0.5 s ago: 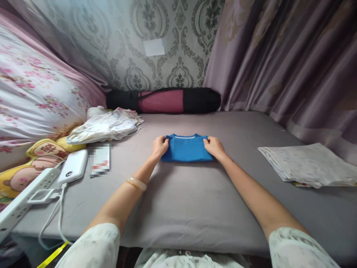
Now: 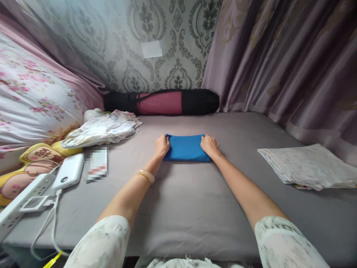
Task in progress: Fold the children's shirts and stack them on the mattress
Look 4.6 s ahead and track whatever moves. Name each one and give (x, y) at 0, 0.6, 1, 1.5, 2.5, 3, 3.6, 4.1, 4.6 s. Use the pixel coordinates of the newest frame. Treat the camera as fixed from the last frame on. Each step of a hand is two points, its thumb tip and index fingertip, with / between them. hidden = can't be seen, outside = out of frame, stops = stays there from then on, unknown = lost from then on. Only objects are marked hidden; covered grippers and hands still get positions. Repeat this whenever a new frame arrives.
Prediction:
left hand: (167, 138)/(168, 139) (166, 138)/(165, 138) (166, 138)/(164, 138) (183, 145)/(178, 140) (183, 143)/(181, 137) (184, 144)/(180, 137) (180, 142)/(173, 136) (175, 142)/(169, 137) (180, 143)/(175, 137)
right hand: (203, 138)/(205, 139) (203, 138)/(206, 139) (205, 138)/(206, 138) (186, 146)/(186, 139) (186, 144)/(185, 137) (187, 144)/(186, 137) (193, 141)/(196, 135) (196, 142)/(200, 137) (192, 142)/(195, 136)

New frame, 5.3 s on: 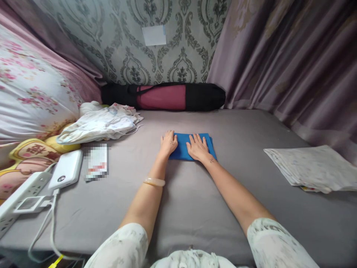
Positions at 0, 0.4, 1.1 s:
left hand: (176, 136)/(175, 131) (165, 132)/(167, 128) (159, 133)/(162, 128)
right hand: (188, 143)/(191, 136) (179, 142)/(183, 135) (164, 145)/(168, 137)

